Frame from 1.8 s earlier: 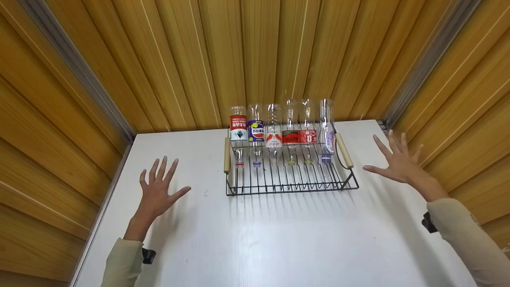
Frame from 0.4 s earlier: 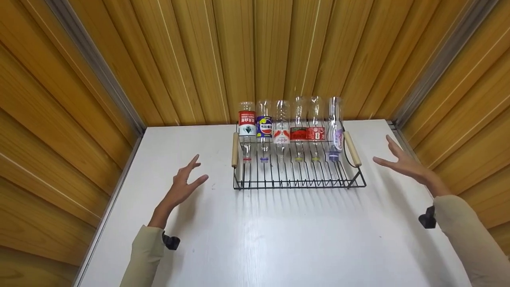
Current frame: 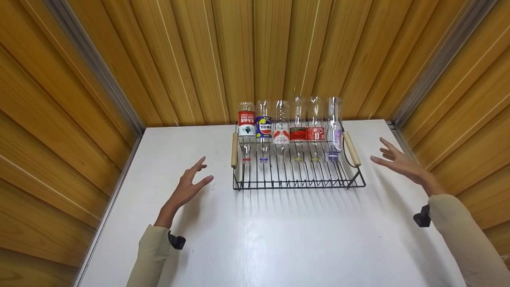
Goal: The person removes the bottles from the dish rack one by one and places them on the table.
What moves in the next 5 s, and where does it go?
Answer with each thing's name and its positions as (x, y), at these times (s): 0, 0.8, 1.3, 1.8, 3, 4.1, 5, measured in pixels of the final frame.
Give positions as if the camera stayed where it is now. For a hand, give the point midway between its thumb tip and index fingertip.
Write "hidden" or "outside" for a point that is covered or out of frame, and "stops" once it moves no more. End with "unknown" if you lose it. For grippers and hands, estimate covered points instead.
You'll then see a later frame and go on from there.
clear bottle with purple label: (335, 130) (335, 130) (335, 130) (335, 130) (335, 130) (334, 128) (338, 118)
left hand: (212, 170) (225, 167) (235, 167) stops
right hand: (383, 152) (378, 152) (379, 149) (381, 142) (348, 132) (340, 136) (342, 127)

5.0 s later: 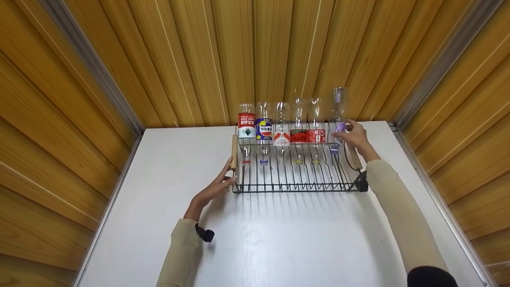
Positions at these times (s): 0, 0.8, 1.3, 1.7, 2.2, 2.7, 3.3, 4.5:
clear bottle with purple label: (339, 120) (337, 118) (323, 124) (311, 132) (297, 144) (292, 150) (281, 156) (275, 163)
left hand: (237, 170) (237, 170) (238, 169) (238, 169) (239, 169) (236, 158) (262, 163) (268, 170)
right hand: (343, 129) (343, 127) (332, 132) (322, 141) (312, 152) (309, 156) (299, 162) (291, 170)

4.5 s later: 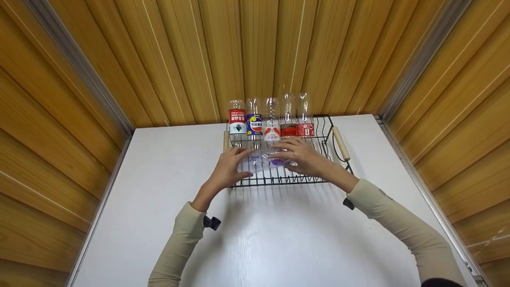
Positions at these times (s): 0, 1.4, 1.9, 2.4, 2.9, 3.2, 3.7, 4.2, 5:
clear bottle with purple label: (265, 158) (247, 148) (235, 142) (220, 136) (211, 146) (210, 149) (210, 144) (213, 137) (213, 137)
left hand: (259, 165) (234, 160) (226, 158) (218, 155) (216, 163) (215, 164) (216, 157) (220, 149) (212, 154)
right hand: (281, 164) (339, 141) (344, 144) stops

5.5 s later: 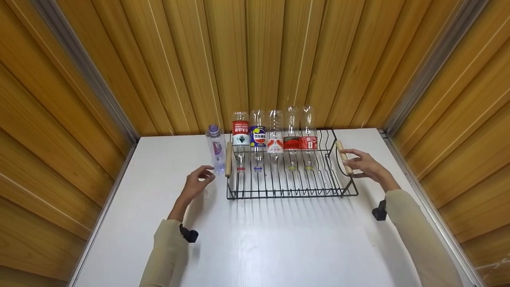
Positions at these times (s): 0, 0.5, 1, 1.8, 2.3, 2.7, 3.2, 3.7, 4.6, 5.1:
clear Coca-Cola bottle: (308, 139) (308, 139) (308, 139) (308, 139) (308, 139) (308, 139) (309, 138) (309, 138) (316, 137) (319, 135)
left hand: (218, 175) (233, 178) stops
right hand: (348, 159) (348, 160) (349, 160) (344, 147) (326, 144) (319, 145) (312, 148) (311, 148) (319, 146) (326, 146)

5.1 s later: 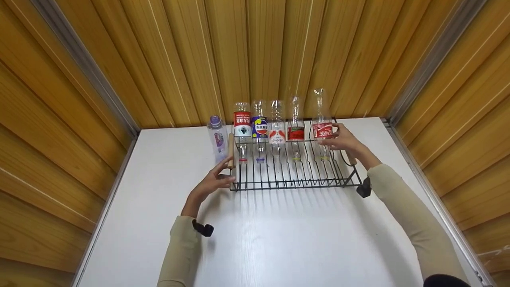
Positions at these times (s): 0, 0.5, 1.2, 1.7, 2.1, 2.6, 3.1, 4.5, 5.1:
clear Coca-Cola bottle: (322, 125) (311, 131) (296, 145) (291, 155) (291, 159) (288, 162) (283, 167) (266, 164) (244, 159)
left hand: (237, 170) (237, 170) (237, 170) (237, 170) (234, 169) (248, 166) (265, 173) (251, 172) (230, 170)
right hand: (330, 135) (323, 143) (316, 154) (312, 160) (311, 162) (307, 165) (304, 169) (319, 157) (341, 149)

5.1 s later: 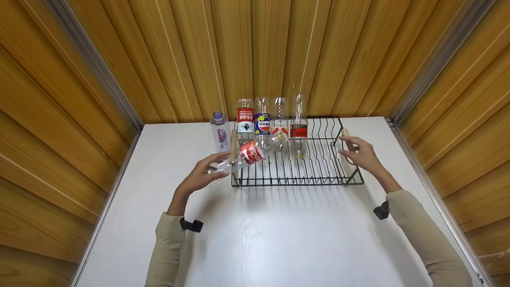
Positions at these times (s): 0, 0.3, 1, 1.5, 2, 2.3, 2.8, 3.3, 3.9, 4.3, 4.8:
clear Coca-Cola bottle: (246, 155) (232, 148) (199, 135) (196, 136) (191, 142) (194, 148) (202, 153) (203, 145) (203, 140) stops
left hand: (232, 166) (221, 162) (204, 156) (203, 156) (204, 158) (206, 161) (210, 165) (211, 158) (211, 153) (212, 154) (208, 157)
right hand: (344, 147) (350, 146) (357, 152) stops

